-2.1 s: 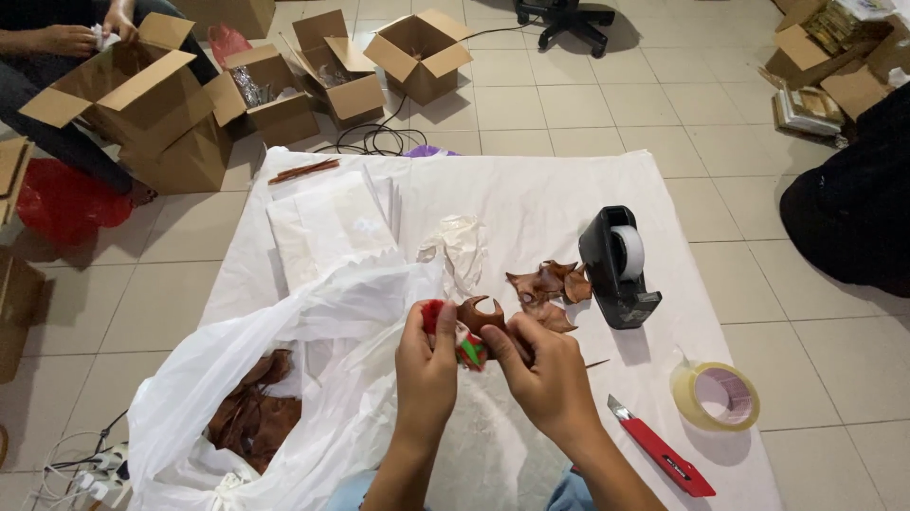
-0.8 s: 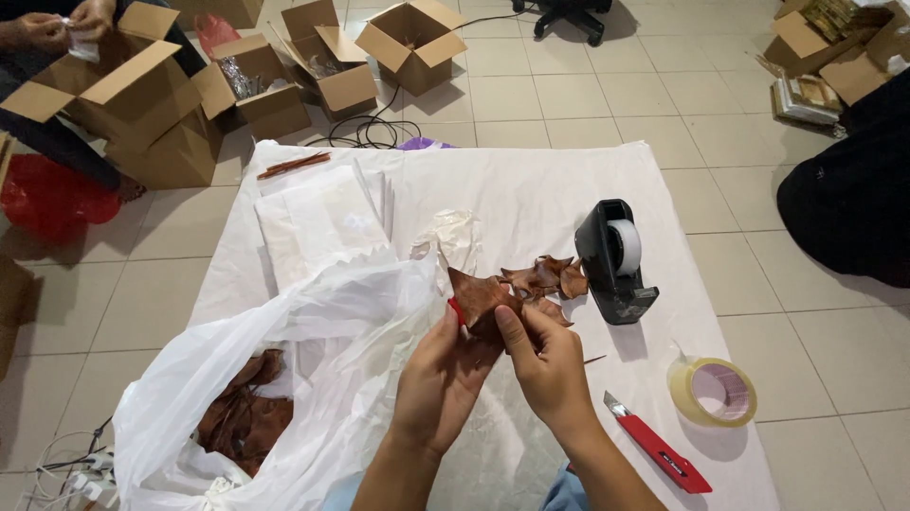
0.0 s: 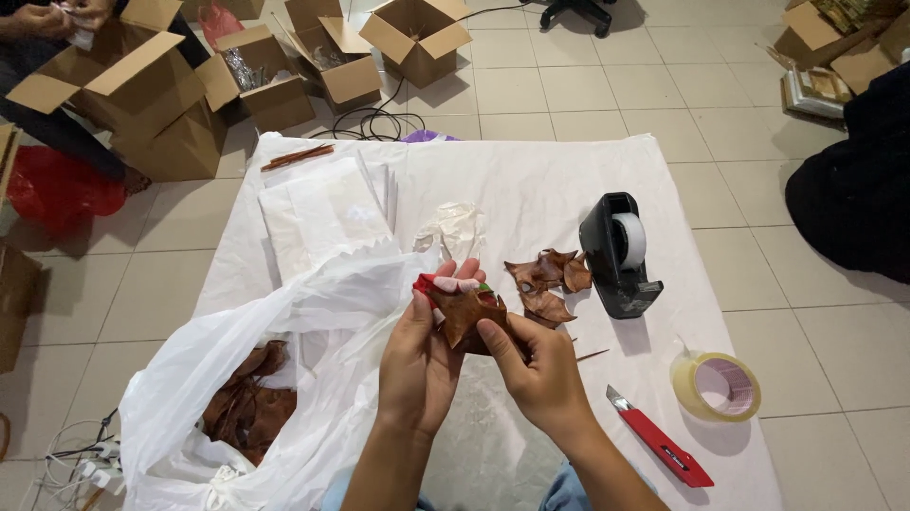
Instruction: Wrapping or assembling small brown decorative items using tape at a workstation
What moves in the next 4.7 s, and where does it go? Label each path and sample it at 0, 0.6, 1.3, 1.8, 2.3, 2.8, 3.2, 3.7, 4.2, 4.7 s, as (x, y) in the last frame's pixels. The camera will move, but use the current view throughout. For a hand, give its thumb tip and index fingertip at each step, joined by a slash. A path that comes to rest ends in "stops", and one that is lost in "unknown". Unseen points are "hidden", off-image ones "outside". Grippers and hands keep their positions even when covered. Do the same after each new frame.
brown pointed wooden ornament: (469, 317) (472, 310) (473, 325) (466, 338) (477, 330) (486, 306) (481, 303) (472, 313) (470, 312) (461, 322)
red multicolored cloth: (441, 285) (436, 303) (430, 300) (413, 310) (429, 303) (451, 303) (453, 304) (501, 293) (423, 308) (440, 296)
left hand: (420, 292)/(452, 265) (456, 302)/(469, 302) (448, 303)/(457, 295) (443, 294)/(442, 331) (451, 301)/(470, 297) (451, 309)/(493, 272) (435, 302)/(490, 267) (435, 302)/(486, 269) (439, 305)/(463, 302) (409, 299)/(477, 270)
right hand: (481, 324)/(501, 360) (489, 320)/(506, 351) (479, 331)/(481, 355) (472, 340)/(483, 371) (487, 329)/(496, 361) (512, 311)/(524, 354) (505, 310)/(512, 353) (498, 318)/(509, 359) (494, 321)/(507, 360) (484, 329)/(512, 367)

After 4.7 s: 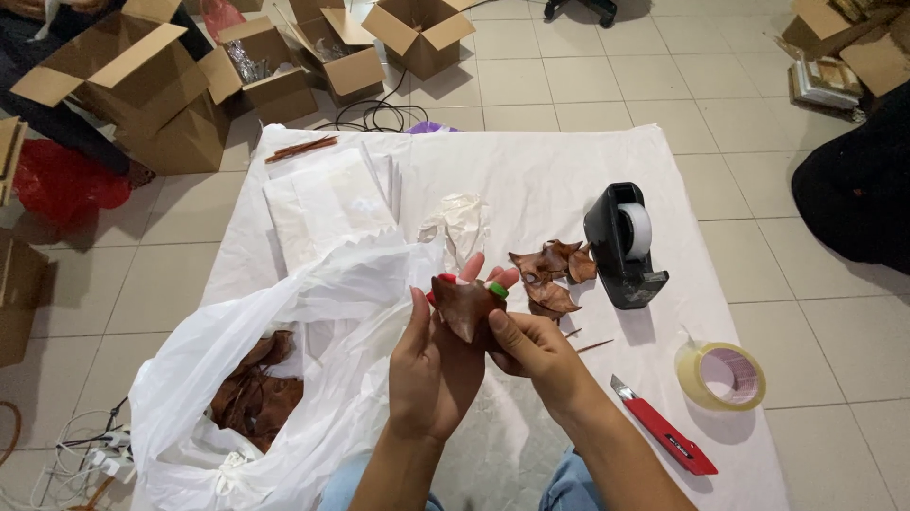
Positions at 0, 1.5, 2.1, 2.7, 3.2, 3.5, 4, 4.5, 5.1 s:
brown pointed wooden ornament: (468, 309) (475, 304) (467, 304) (499, 322) (484, 319) (477, 317) (472, 322) (464, 327) (472, 321)
red multicolored cloth: (446, 284) (427, 306) (453, 327) (464, 311) (453, 326) (452, 332) (468, 312) (484, 292) (493, 283)
left hand: (416, 286)/(483, 258) (441, 291)/(470, 292) (420, 293)/(485, 269) (483, 319)/(505, 290) (482, 310)/(497, 299) (483, 311)/(491, 295) (484, 320)/(489, 301) (471, 333)/(477, 290) (474, 310)/(483, 284)
right hand: (491, 317)/(518, 354) (496, 310)/(515, 355) (493, 309)/(518, 352) (515, 319)/(534, 368) (505, 321)/(522, 367) (502, 322)/(520, 370) (498, 329)/(523, 367) (487, 333)/(512, 367) (509, 309)/(480, 292)

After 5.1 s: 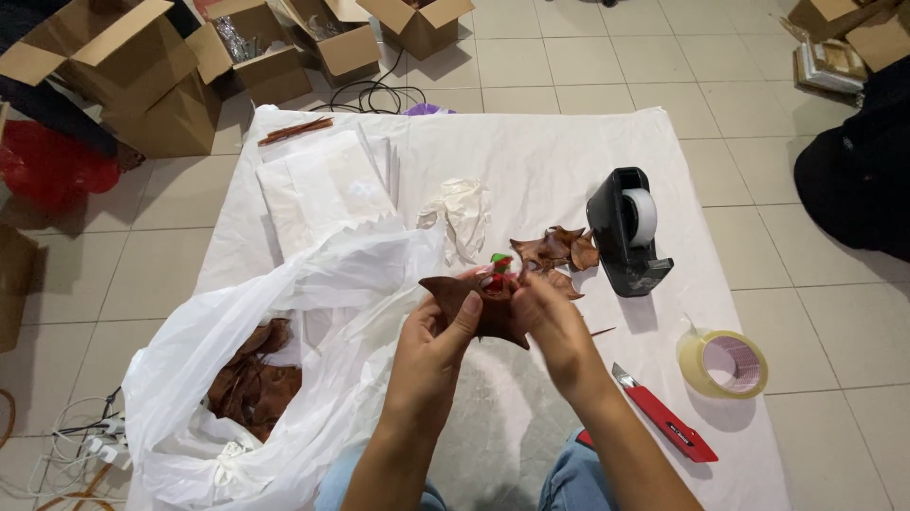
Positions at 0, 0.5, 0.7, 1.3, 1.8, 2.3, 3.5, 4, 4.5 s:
brown pointed wooden ornament: (476, 309) (487, 308) (481, 309) (477, 308) (464, 302) (472, 300) (460, 278) stops
red multicolored cloth: (498, 271) (516, 289) (513, 284) (523, 296) (493, 309) (505, 315) (549, 279) (483, 299) (483, 317)
left hand: (479, 299)/(487, 272) (495, 302)/(496, 277) (503, 311)/(492, 281) (489, 293)/(478, 282) (479, 292)/(466, 288) (489, 292)/(476, 280) (464, 278)/(457, 272) (467, 283)/(455, 278) (460, 287)/(446, 291)
right hand: (516, 298)/(484, 280) (549, 284)/(519, 288) (523, 299)/(528, 298) (510, 290)/(509, 281) (495, 314)/(506, 293) (503, 312)/(513, 288) (561, 288)/(564, 251) (514, 300)/(507, 281) (503, 314)/(503, 313)

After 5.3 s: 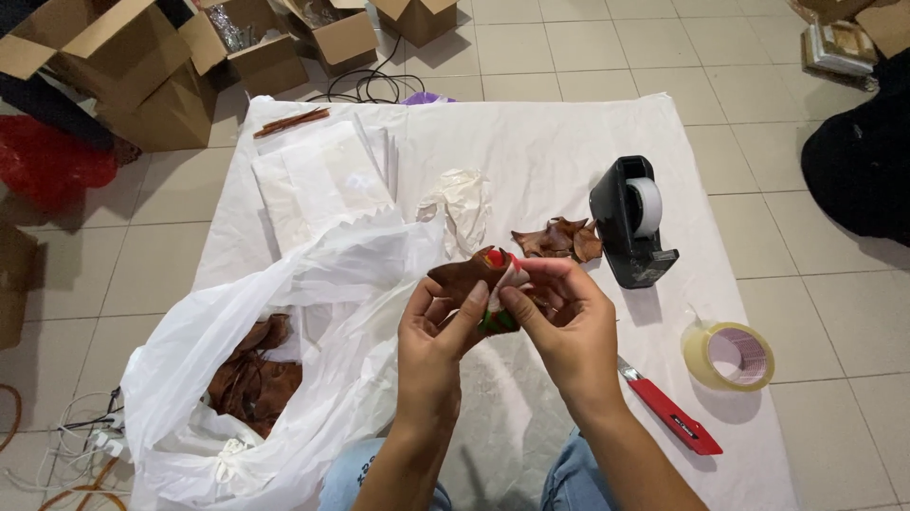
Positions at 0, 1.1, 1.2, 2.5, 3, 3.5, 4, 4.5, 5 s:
brown pointed wooden ornament: (464, 278) (449, 275) (439, 279) hidden hidden hidden hidden hidden hidden
red multicolored cloth: (502, 288) (494, 256) (489, 257) (590, 323) (591, 362) (565, 379) (533, 399) (499, 379) (520, 384)
thin brown wooden pin: hidden (569, 359) (569, 359) (569, 359) (569, 359) (557, 341) (508, 371) (506, 380) (505, 390)
left hand: (481, 289)/(470, 297) (447, 281)/(447, 288) (443, 280)/(444, 287) (682, 458)/(698, 476) unknown
right hand: (503, 292)/(515, 265) (485, 315)/(467, 281) (479, 319)/(460, 291) (598, 288)/(594, 291) (572, 357)/(585, 352) (573, 361)/(577, 360) (521, 376)/(526, 387) (511, 396)/(500, 356) (546, 385)/(531, 381)

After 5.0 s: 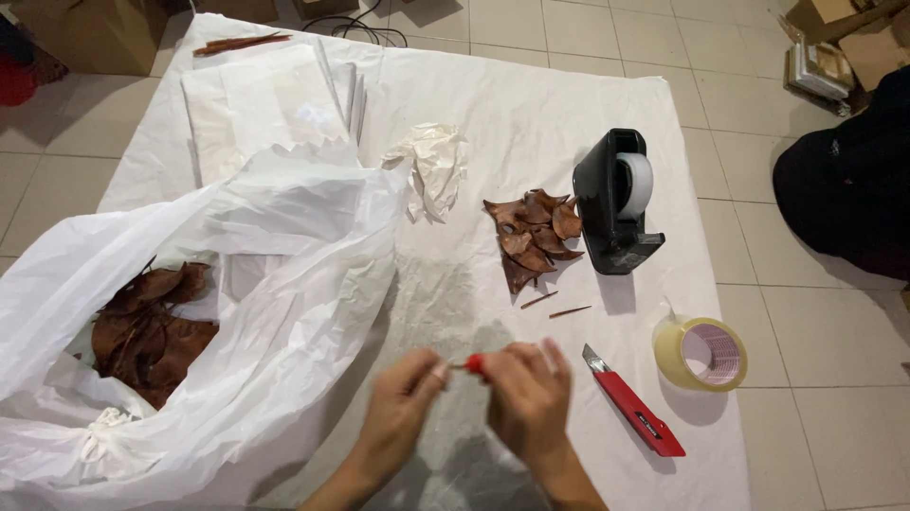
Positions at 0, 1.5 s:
red multicolored cloth: (475, 365) (452, 378)
thin brown wooden pin: (455, 366) (399, 421)
left hand: (437, 363)/(435, 387) (440, 388)/(450, 388)
right hand: (504, 368)/(488, 362) (456, 393)/(450, 381)

